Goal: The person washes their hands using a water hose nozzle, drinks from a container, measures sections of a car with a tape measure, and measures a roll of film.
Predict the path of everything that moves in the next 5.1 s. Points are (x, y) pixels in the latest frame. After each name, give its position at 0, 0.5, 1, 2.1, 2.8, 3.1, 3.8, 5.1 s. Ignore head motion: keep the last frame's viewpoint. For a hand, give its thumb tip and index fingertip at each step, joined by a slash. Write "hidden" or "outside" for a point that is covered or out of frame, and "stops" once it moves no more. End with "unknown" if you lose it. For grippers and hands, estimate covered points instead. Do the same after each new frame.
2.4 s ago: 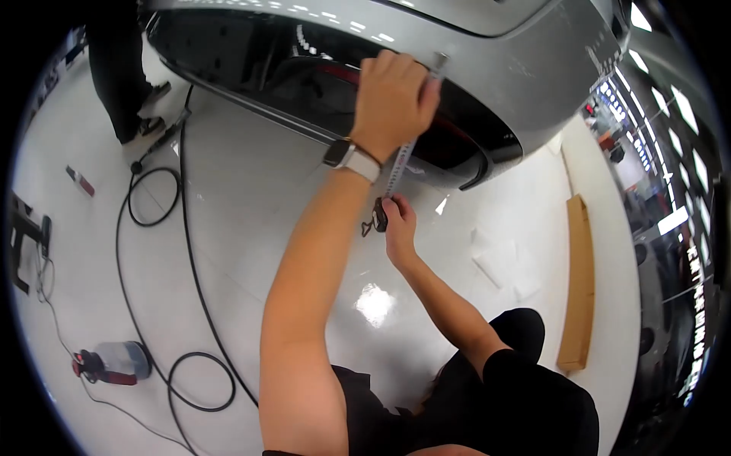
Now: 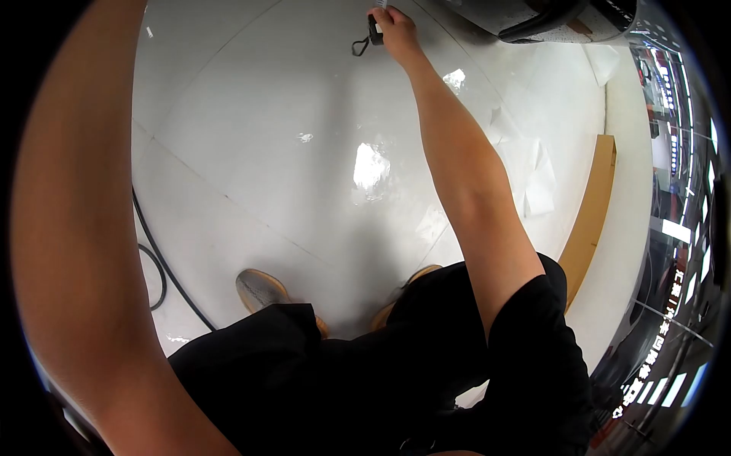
tape measure with black case: hidden hidden hidden (411, 44) (364, 41) (335, 45) (299, 61) hidden

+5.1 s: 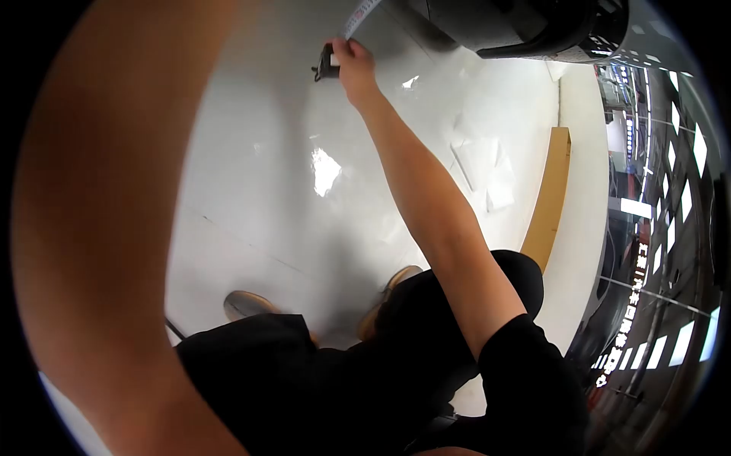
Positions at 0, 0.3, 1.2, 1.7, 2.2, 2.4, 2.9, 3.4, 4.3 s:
tape measure with black case: hidden (350, 36) (360, 27) (362, 29) (415, 104) (485, 172) (487, 282) (448, 357) (471, 379)
long white film roll: hidden hidden hidden hidden hidden hidden hidden (588, 221) (561, 185)

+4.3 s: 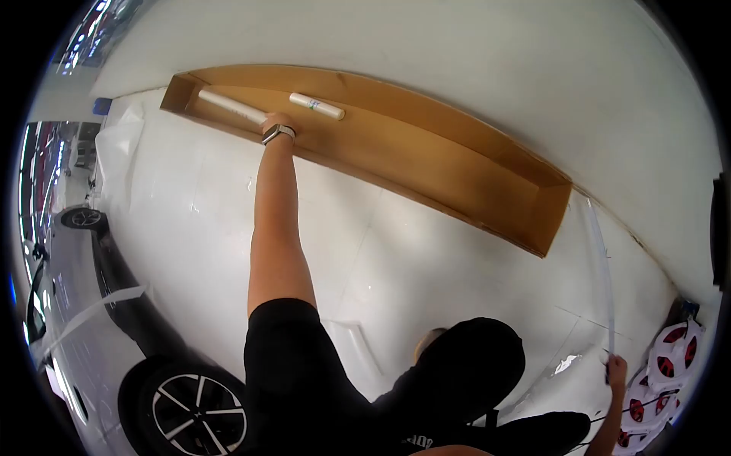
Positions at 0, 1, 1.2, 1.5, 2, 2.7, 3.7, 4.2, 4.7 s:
tape measure with black case: (610, 370) (557, 282) (515, 279) (534, 315) (461, 311) (450, 318) (505, 354) stops
long white film roll: (238, 108) (208, 147) (247, 243) (370, 275) (395, 265) stops
left hand: (292, 122)/(269, 112) (200, 198)/(210, 193) (311, 321)/(306, 309) (445, 333)/(427, 324) (384, 287)/(387, 291) (377, 269)/(375, 280) (382, 266)/(379, 280) stops
right hand: (612, 355)/(610, 367) (582, 365)/(582, 376) (565, 334)/(568, 344) (522, 305)/(528, 314) (439, 297)/(449, 304) (431, 304)/(440, 313) (493, 342)/(499, 348) stops

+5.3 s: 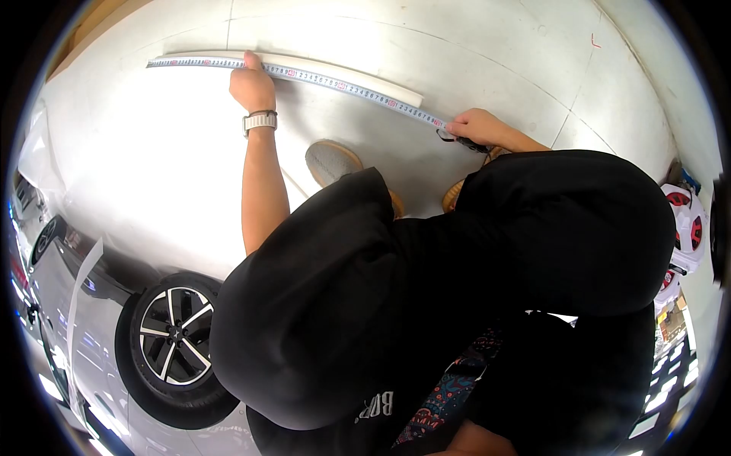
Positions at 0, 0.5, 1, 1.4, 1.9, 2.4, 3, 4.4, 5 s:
left hand: (251, 52)/(258, 75) (250, 51)/(257, 75) (250, 51)/(256, 74) (248, 51)/(255, 75) (243, 53)/(259, 76) (231, 58)/(259, 72) (237, 54)/(256, 74) stops

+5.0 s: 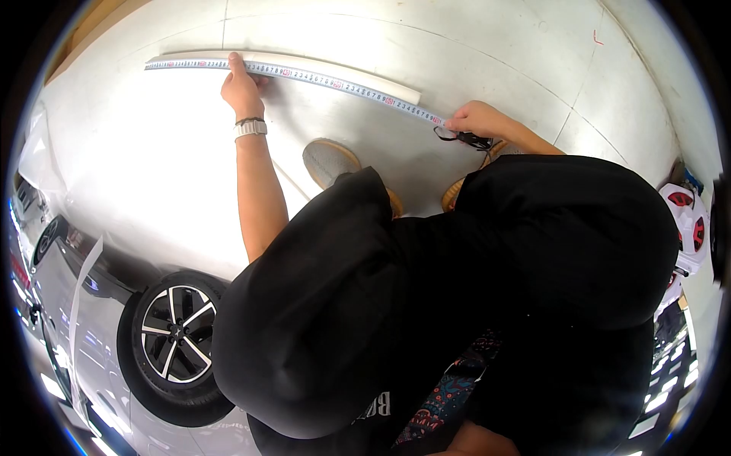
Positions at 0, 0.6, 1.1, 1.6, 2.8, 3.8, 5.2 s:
tape measure with black case: (472, 139) (472, 139) (473, 139) (473, 139) (473, 138) (473, 138) outside
left hand: (235, 54)/(252, 74) (235, 54)/(253, 73) (234, 54)/(253, 73) (235, 54)/(253, 73) (235, 53)/(254, 73) (234, 53)/(253, 73) (197, 132)/(203, 125)
right hand: (447, 123)/(457, 134) (447, 123)/(457, 134) (447, 123)/(457, 133) (447, 124)/(456, 133) (448, 124)/(456, 133) (448, 124)/(454, 131) outside

